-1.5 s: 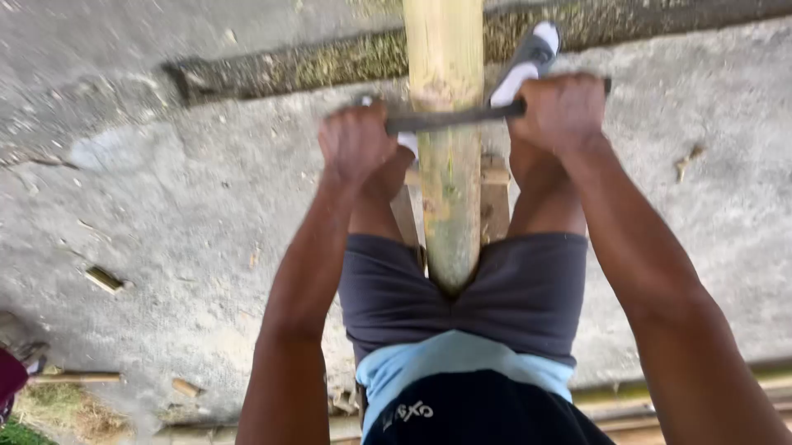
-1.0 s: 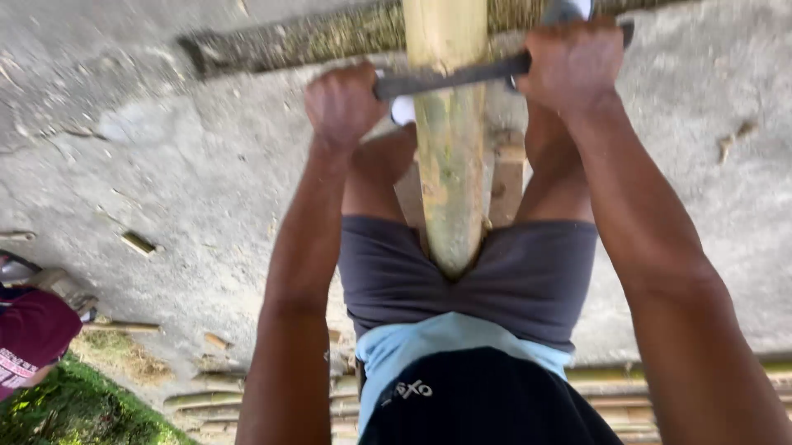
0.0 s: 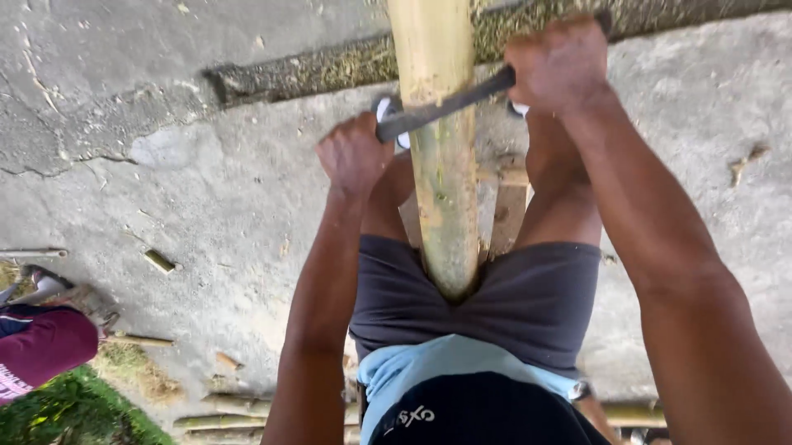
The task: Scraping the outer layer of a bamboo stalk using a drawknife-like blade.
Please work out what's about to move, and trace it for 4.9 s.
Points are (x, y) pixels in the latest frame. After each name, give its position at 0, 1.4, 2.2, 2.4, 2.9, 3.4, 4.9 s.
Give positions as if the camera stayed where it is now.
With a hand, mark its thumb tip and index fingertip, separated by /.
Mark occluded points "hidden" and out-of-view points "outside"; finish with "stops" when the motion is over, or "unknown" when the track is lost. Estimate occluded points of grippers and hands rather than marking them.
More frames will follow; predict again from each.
long dark machete blade: (470, 95) (479, 107) (480, 103) (462, 116) (432, 58) (449, 51) (433, 80)
left hand: (382, 116)/(372, 134) (402, 82)/(388, 109) (397, 82)/(388, 87) (384, 89)/(377, 84) (475, 165)/(406, 150) stops
right hand: (529, 72)/(539, 76) (525, 100)/(541, 99) (519, 97)/(541, 111) (484, 143)/(517, 127) (469, 94)/(490, 90) (470, 69)/(488, 85) (461, 122)/(491, 104)

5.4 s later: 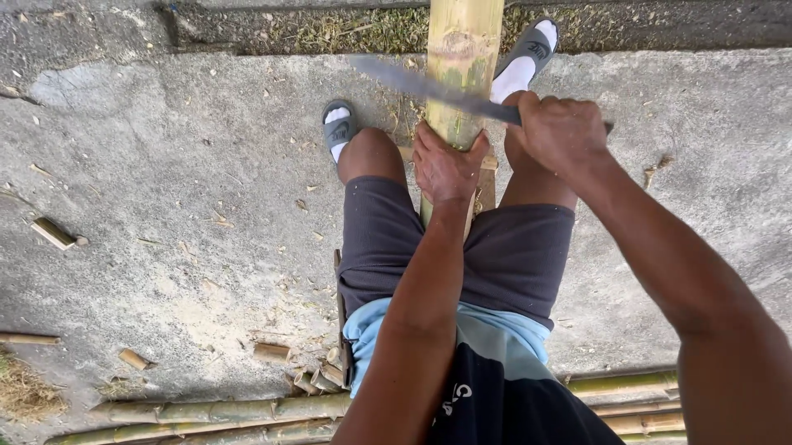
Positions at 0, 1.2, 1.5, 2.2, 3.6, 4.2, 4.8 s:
long dark machete blade: (468, 103) (460, 97) (462, 55) (457, 65) (451, 94) (470, 55) (469, 60)
right hand: (514, 115)/(545, 113) (517, 98)/(537, 83) (521, 85)/(542, 82) (515, 73)/(540, 76) (515, 89)/(532, 76) (522, 75)/(535, 76) (520, 92)/(539, 84)

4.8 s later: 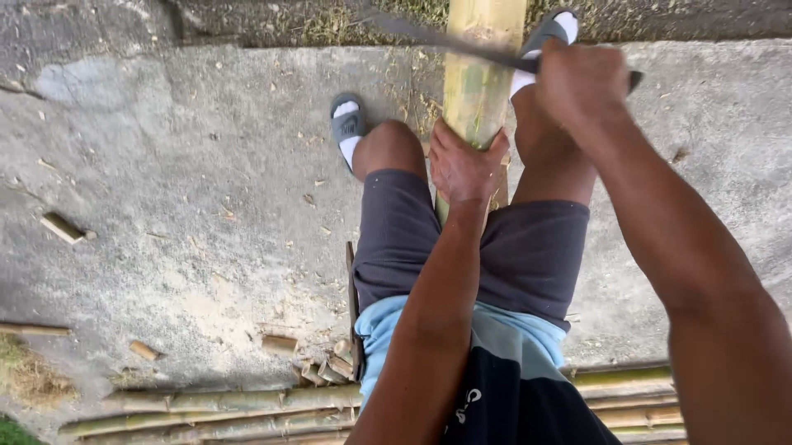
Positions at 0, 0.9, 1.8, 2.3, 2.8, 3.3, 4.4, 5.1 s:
long dark machete blade: (480, 53) (537, 10) (476, 28) (486, 19) (540, 8) (541, 7) (484, 48) (480, 43)
right hand: (533, 86)/(553, 78) (540, 28)/(547, 47) (514, 63)/(532, 85) (537, 29)/(549, 51) (541, 22)/(550, 33) (525, 29)/(544, 51) (550, 97)/(567, 83) (543, 96)/(554, 85)

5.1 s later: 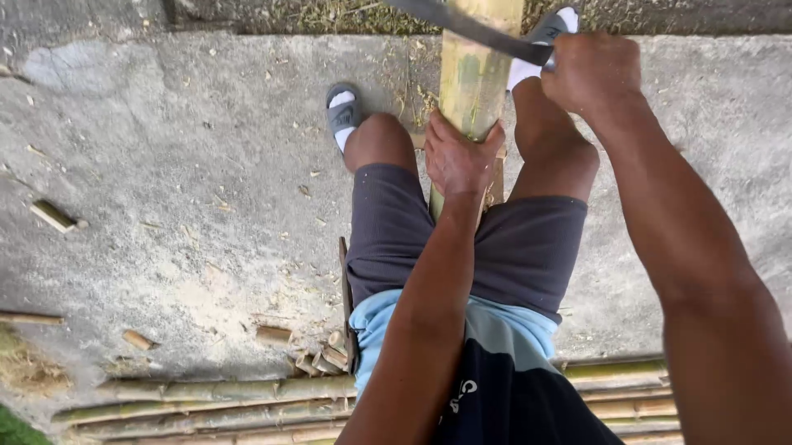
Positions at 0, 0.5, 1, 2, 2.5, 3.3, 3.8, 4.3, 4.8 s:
long dark machete blade: (476, 31) (519, 19) (491, 33) (497, 32) (455, 68) (449, 79) (465, 36) (534, 15) (534, 9)
right hand: (540, 86)/(552, 74) (552, 66)/(562, 59) (548, 87)/(564, 69) (525, 99)/(539, 84) (539, 90)/(553, 86) (534, 84)/(548, 74) (537, 57)/(553, 54) (550, 49)/(569, 37) outside

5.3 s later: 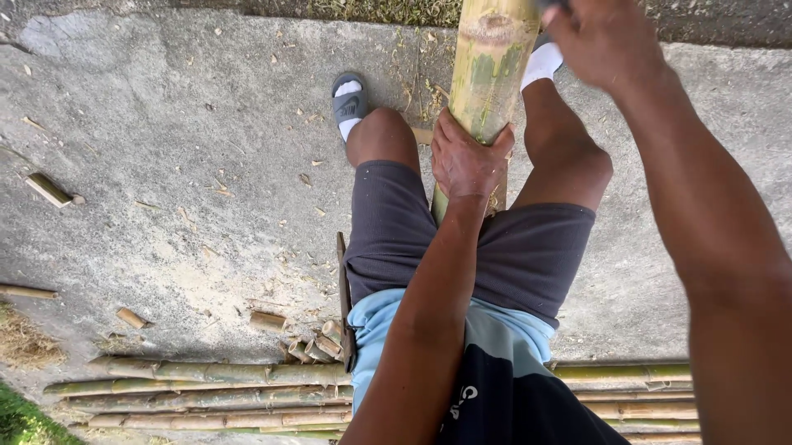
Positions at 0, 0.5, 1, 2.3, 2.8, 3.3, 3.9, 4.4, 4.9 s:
long dark machete blade: (548, 4) hidden hidden hidden outside (511, 8) outside (500, 0) (474, 5)

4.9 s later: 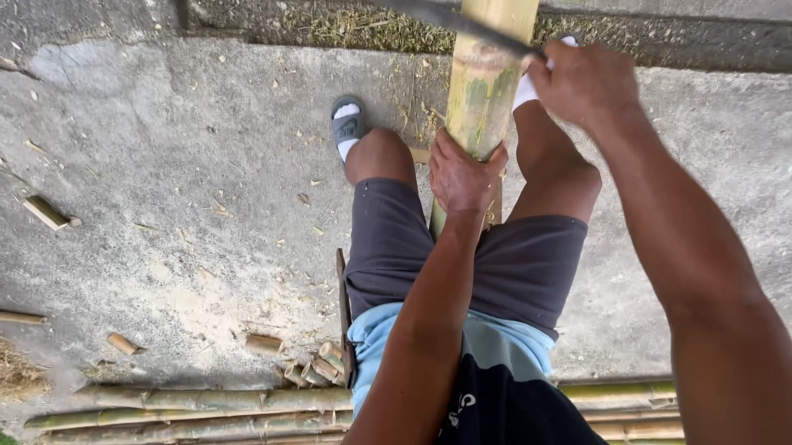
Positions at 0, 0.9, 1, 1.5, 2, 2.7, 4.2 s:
long dark machete blade: (468, 26) (461, 39) (462, 36) (468, 20) (542, 24) (485, 27) (522, 15)
right hand: (536, 50)/(560, 50) (523, 67)/(541, 68) (558, 20)/(567, 31) (531, 48)/(553, 44) (545, 34)/(558, 35) (537, 57)/(558, 62) (547, 60)/(567, 59)

